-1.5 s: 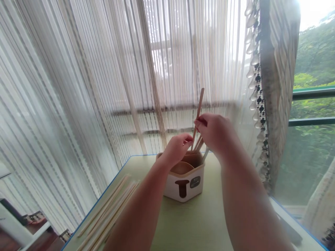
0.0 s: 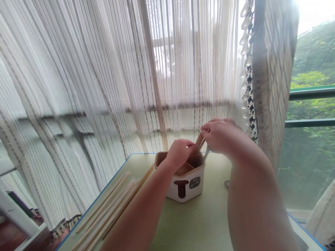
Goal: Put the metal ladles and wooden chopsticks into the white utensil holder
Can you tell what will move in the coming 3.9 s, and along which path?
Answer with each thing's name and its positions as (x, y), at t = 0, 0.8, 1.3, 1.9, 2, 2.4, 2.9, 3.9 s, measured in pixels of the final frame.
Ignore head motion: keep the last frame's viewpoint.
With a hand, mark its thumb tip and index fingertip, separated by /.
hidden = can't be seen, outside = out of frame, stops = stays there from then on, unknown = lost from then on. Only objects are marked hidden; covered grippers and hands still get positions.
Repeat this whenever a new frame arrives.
brown wooden chopstick: (131, 200) (131, 200) (118, 214) (113, 217) (113, 216) (109, 216) (176, 248) (151, 138)
left hand: (195, 147)/(197, 148) (142, 165)/(141, 158) (119, 215)/(125, 210) (116, 211)/(121, 204) (116, 210)/(119, 200) (110, 216)/(116, 202) (148, 227)/(158, 213) (157, 162)/(161, 159)
right hand: (205, 132)/(201, 131) (179, 132)/(173, 120) (169, 237)/(167, 221) (172, 235)/(170, 226) (172, 234)/(171, 224) (173, 233)/(172, 225) (179, 231)/(178, 211) (157, 140)/(158, 142)

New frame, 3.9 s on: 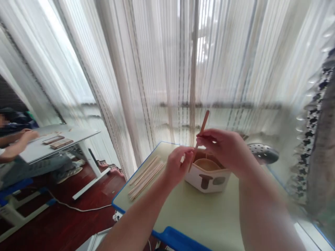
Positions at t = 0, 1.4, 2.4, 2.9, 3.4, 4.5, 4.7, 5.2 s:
brown wooden chopstick: (199, 140) (238, 127) (238, 141) (238, 142) hidden hidden hidden hidden
brown wooden chopstick: (150, 181) (150, 181) (150, 181) (150, 181) (150, 181) (165, 177) (164, 174) (169, 168)
left hand: (192, 155)/(195, 154) (224, 147)/(226, 147) (227, 151)/(230, 153) (227, 153)/(226, 153) (155, 178)/(156, 175) (153, 185)/(156, 183) (152, 185)/(154, 182) (156, 181)/(158, 182)
right hand: (198, 140)/(198, 141) (243, 124)/(242, 119) (255, 140)/(242, 134) (252, 137)/(241, 132) (192, 154)/(181, 136) (181, 198)/(175, 193) (180, 200)/(174, 196) (178, 192)/(177, 185)

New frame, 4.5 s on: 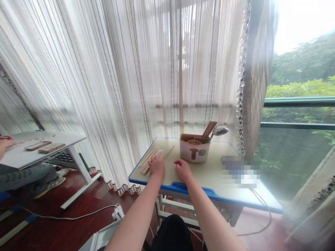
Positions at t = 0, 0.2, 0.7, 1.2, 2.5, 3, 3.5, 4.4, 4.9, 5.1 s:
brown wooden chopstick: (165, 156) (165, 154) (168, 149) (177, 153) (205, 118) (205, 121) (207, 128) hidden hidden hidden
perforated metal ladle: (220, 130) (220, 130) (220, 130) (220, 130) (220, 130) (220, 130) (220, 130) (214, 129) (220, 128) (221, 127)
left hand: (159, 160)/(160, 160) (158, 160)/(159, 160) (161, 156)/(162, 158) (164, 156)/(166, 159) (204, 128)/(203, 131) (204, 127)/(205, 127) (204, 130)/(205, 132) (211, 133)/(213, 129) (217, 130)/(219, 124) (219, 131)/(221, 126)
right hand: (179, 164)/(174, 163) (179, 165)/(174, 164) (177, 161)/(175, 158) (184, 149)/(181, 148) (206, 111)/(204, 109) (208, 113)/(207, 111) (208, 123)/(207, 124) (213, 131)/(211, 125) (225, 124)/(224, 120) (226, 125)/(225, 121)

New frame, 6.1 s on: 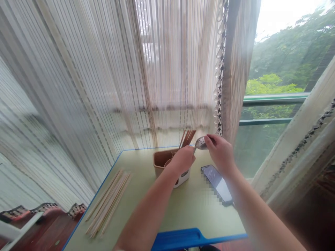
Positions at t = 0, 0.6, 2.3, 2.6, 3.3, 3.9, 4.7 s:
perforated metal ladle: (202, 143) (202, 147) (206, 150) stops
pale wrapped chopsticks: hidden hidden hidden hidden (109, 219) (130, 196) (130, 189)
left hand: (192, 155)/(193, 155) (192, 156)/(193, 157) (151, 173)/(153, 170) (134, 201)/(134, 192) (88, 211)/(88, 205) (122, 218)/(119, 218) (116, 218)/(118, 216)
right hand: (206, 137)/(206, 136) (209, 141)/(207, 140) (190, 179)/(186, 170) (197, 180)/(201, 171) (121, 205)/(115, 203) (132, 191)/(132, 190) (134, 185)/(133, 183)

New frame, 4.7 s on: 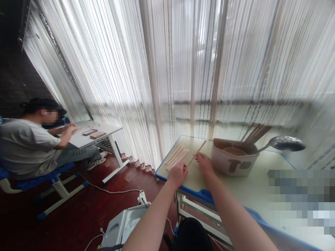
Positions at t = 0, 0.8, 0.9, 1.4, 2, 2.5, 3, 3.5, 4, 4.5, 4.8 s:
pale wrapped chopsticks: (195, 155) (223, 133) (230, 133) (238, 134) (233, 144) (223, 144) stops
left hand: (186, 167)/(186, 167) (221, 142)/(222, 141) (227, 141)/(229, 141) (239, 142)/(239, 142) (234, 146)/(232, 142) (228, 146)/(227, 143) (222, 147)/(220, 145) (181, 158)/(180, 153) (180, 163)/(181, 163) (178, 162)/(179, 162) (183, 159)/(183, 160)
right hand: (198, 154)/(195, 153) (226, 118)/(224, 119) (234, 116)/(232, 117) (248, 123)/(243, 123) (237, 136)/(238, 141) (231, 136)/(228, 137) (231, 135)/(225, 135) (216, 144)/(208, 141) (194, 157)/(192, 153) (195, 158)/(192, 157) (196, 155)/(193, 155)

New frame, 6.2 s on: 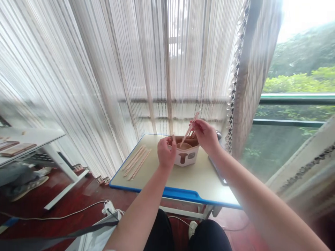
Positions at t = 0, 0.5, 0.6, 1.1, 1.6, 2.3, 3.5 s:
pale wrapped chopsticks: (174, 142) (179, 141) (180, 140) (183, 142) (190, 142) (191, 142) (174, 139)
pale wrapped chopsticks: (189, 130) (181, 141) (182, 141) (185, 143) (193, 143) (195, 142) (181, 143)
left hand: (174, 141)/(172, 138) (176, 139)/(177, 136) (177, 137)/(176, 134) (187, 131)/(186, 127) (191, 136)/(193, 133) (192, 138)/(194, 136) (172, 131)/(173, 131)
right hand: (193, 124)/(190, 124) (181, 142)/(178, 142) (181, 143)/(179, 144) (185, 145)/(183, 145) (192, 145)/(189, 145) (197, 140)/(193, 141) (181, 143)/(179, 145)

